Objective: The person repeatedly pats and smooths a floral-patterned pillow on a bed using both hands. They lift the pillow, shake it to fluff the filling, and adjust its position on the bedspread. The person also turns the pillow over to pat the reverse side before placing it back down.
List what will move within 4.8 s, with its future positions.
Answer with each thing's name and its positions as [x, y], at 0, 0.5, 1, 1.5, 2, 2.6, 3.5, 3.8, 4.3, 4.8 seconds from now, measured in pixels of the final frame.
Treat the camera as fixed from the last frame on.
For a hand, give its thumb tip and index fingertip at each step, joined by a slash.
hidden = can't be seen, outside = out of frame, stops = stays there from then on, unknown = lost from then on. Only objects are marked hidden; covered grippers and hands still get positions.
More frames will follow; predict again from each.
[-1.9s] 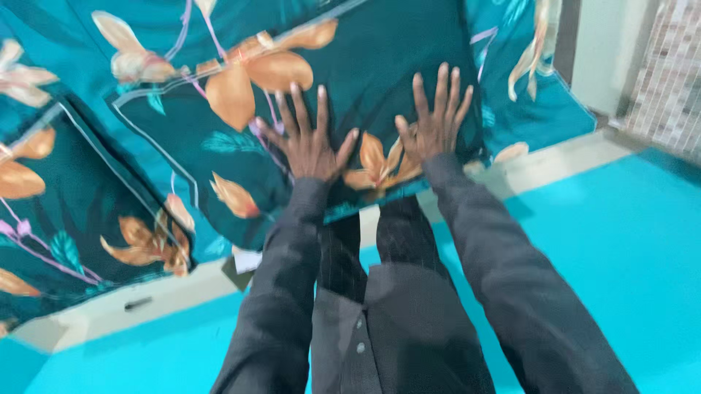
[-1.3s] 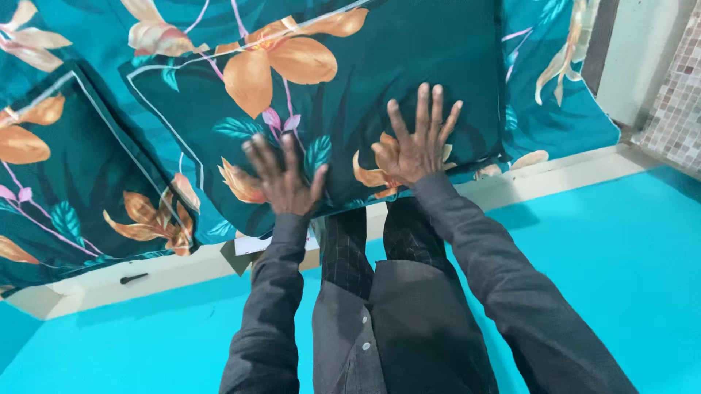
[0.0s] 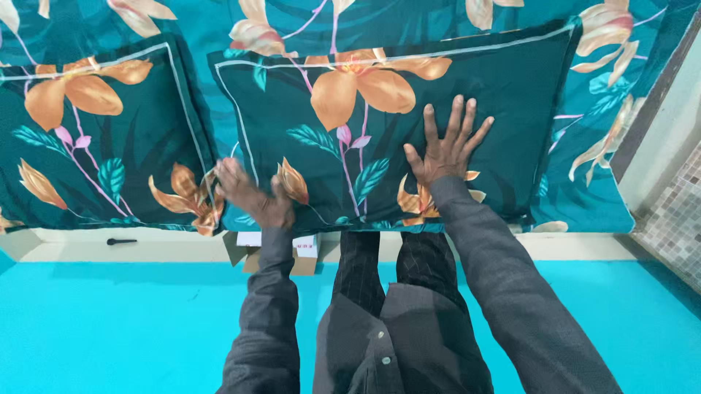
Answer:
dark teal floral pillow: [387, 137] [385, 133] [391, 124] [397, 111] [398, 111] [410, 113] [385, 135] [383, 138] [381, 125] [370, 128]
left hand: [278, 176]/[231, 161] [340, 116]/[307, 81] [331, 112]/[292, 89] [337, 108]/[298, 86] [338, 107]/[300, 83] [334, 102]/[298, 79] [354, 139]/[319, 106] [361, 145]/[324, 114] [351, 150]/[315, 127] [343, 160]/[303, 139]
right hand: [406, 143]/[429, 107] [406, 141]/[429, 106] [431, 131]/[460, 91] [484, 78]/[512, 47] [483, 82]/[511, 51] [514, 137]/[553, 111] [449, 161]/[481, 131] [442, 156]/[470, 121] [405, 116]/[419, 75] [370, 129]/[374, 92]

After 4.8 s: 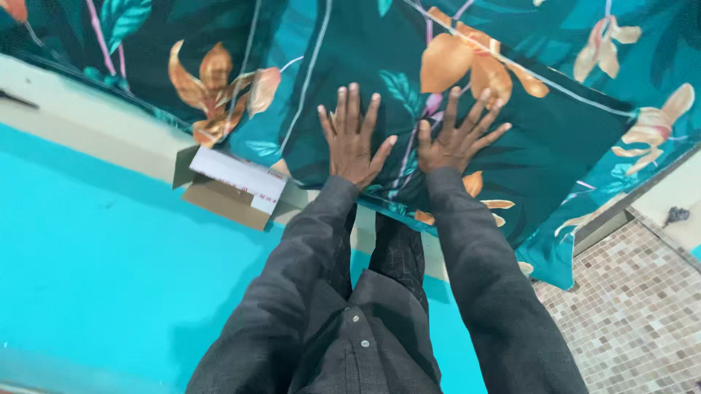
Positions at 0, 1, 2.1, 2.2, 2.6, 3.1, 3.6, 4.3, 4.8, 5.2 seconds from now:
dark teal floral pillow: [444, 126] [445, 114] [464, 129] [464, 123] [450, 129] [415, 81] stops
dark teal floral pillow: [131, 49] [131, 49] [131, 49] [131, 49] [131, 49] [131, 49] outside outside outside outside
left hand: [390, 138]/[368, 95] [287, 165]/[273, 158] [395, 158]/[387, 112] [396, 155]/[389, 111] [350, 175]/[330, 136] [184, 93]/[127, 49] outside outside outside outside
right hand: [422, 120]/[456, 89] [425, 107]/[455, 76] [389, 126]/[409, 89] [390, 123]/[408, 86] [392, 119]/[409, 80] [320, 29]/outside outside outside outside outside

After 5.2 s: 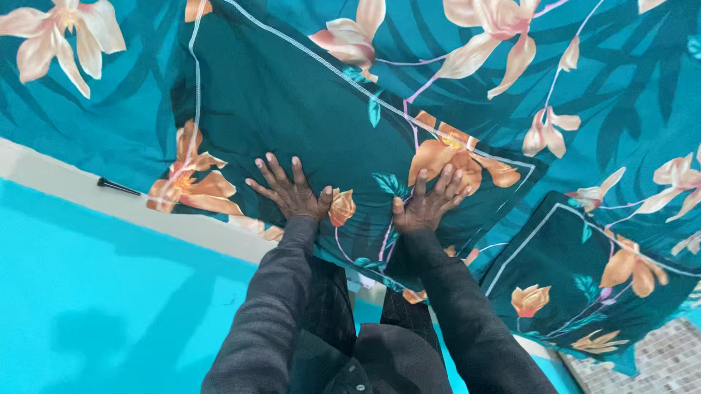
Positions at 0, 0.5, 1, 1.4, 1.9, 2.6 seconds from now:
dark teal floral pillow: [334, 159] [336, 159] [340, 178] [340, 178] [345, 170] [353, 167]
left hand: [328, 185]/[295, 159] [329, 185]/[298, 159] [403, 212]/[389, 174] [418, 204]/[414, 160] [377, 182]/[363, 140] [358, 193]/[347, 150]
right hand: [397, 197]/[424, 172] [398, 198]/[425, 172] [463, 220]/[505, 199] [450, 223]/[482, 203] [406, 259]/[439, 239] [377, 247]/[395, 221]

